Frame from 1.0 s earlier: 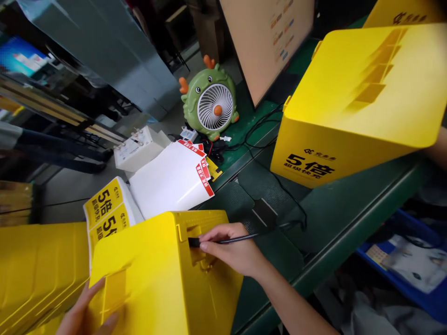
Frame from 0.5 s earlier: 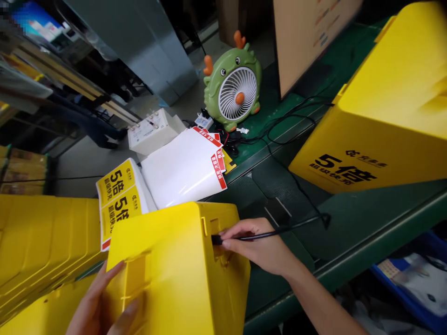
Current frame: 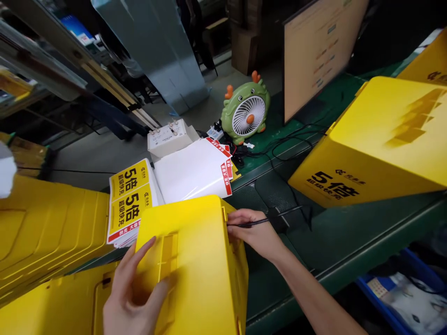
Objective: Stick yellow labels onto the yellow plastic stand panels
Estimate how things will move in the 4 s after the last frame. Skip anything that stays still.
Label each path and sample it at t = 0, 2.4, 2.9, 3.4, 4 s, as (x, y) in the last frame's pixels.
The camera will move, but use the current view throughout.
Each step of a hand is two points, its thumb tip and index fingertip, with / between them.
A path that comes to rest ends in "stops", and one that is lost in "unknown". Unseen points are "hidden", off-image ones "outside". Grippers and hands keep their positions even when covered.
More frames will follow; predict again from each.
yellow plastic stand: (192, 270) (260, 240) stops
black power cable: (264, 221) (179, 281) stops
yellow plastic stand: (59, 307) outside outside stops
yellow printed label: (131, 207) (131, 207) (131, 207) (132, 215) (140, 219)
yellow printed label: (129, 180) (129, 180) (129, 180) (126, 187) (122, 198)
white backing sheet with red strip: (130, 200) (130, 200) (130, 200) (131, 207) (137, 210)
left hand: (168, 268)/(152, 244) outside (90, 268)/(96, 249) (95, 261)/(100, 252) (109, 267)/(119, 256)

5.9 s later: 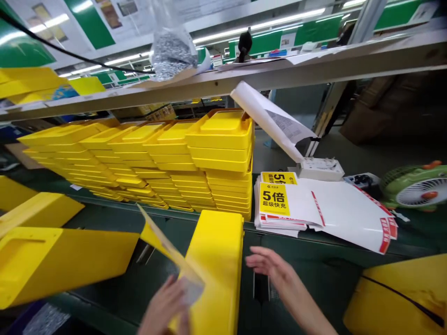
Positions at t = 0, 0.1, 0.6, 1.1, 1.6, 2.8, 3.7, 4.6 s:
yellow plastic stand: (213, 270) (213, 270) (213, 270) (213, 270) (213, 270) (213, 270) (189, 278) (190, 281)
yellow printed label: (171, 251) (193, 264) (198, 267) (206, 260) (207, 258) stops
left hand: (197, 298)/(192, 290) (225, 317)/(226, 300) (171, 271)/(171, 259) (185, 262)/(183, 251) (189, 258)/(187, 251) (189, 256)/(188, 251) (198, 287)/(209, 267) (234, 242)/(234, 218)
right hand: (274, 258)/(261, 245) (240, 279)/(235, 259) (220, 279)/(223, 271) (219, 276)/(233, 264) (220, 274)/(229, 272) (221, 274)/(229, 274) (222, 309)/(235, 287) (231, 310)/(240, 293)

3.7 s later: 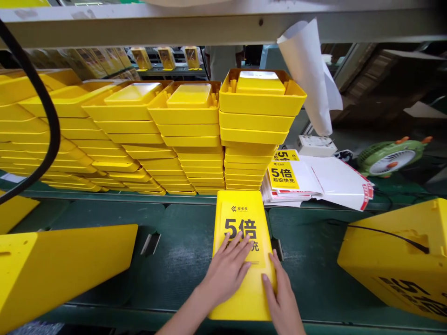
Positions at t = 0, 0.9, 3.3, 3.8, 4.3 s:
yellow printed label: (283, 175) (283, 175) (283, 175) (283, 175) (299, 191)
white backing sheet with red strip: (298, 177) (298, 177) (298, 177) (294, 176) (304, 197)
left hand: (245, 263)/(251, 242) (269, 216)/(260, 194) unknown
right hand: (268, 276)/(272, 255) (278, 275)/(275, 259) unknown

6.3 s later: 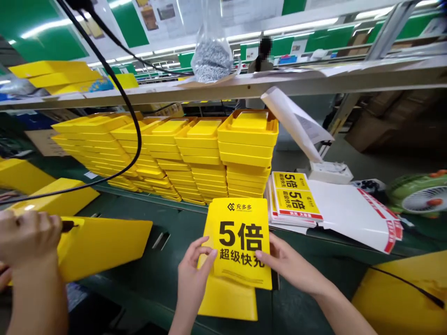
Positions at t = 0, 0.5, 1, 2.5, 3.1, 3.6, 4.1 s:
yellow plastic stand: (230, 270) (230, 270) (230, 270) (231, 265) stops
yellow printed label: (239, 242) (226, 244) (227, 239) stops
left hand: (215, 250)/(207, 242) (206, 249)/(201, 244) (207, 245)/(202, 243) (200, 256)/(199, 241) (228, 269)/(239, 242) (215, 282)/(231, 257) (231, 229)/(230, 214)
right hand: (259, 251)/(249, 234) (238, 254)/(242, 241) (238, 249)/(240, 246) (247, 260)/(261, 246) (251, 275)/(254, 266) (252, 278)/(255, 264) (253, 278)/(257, 264)

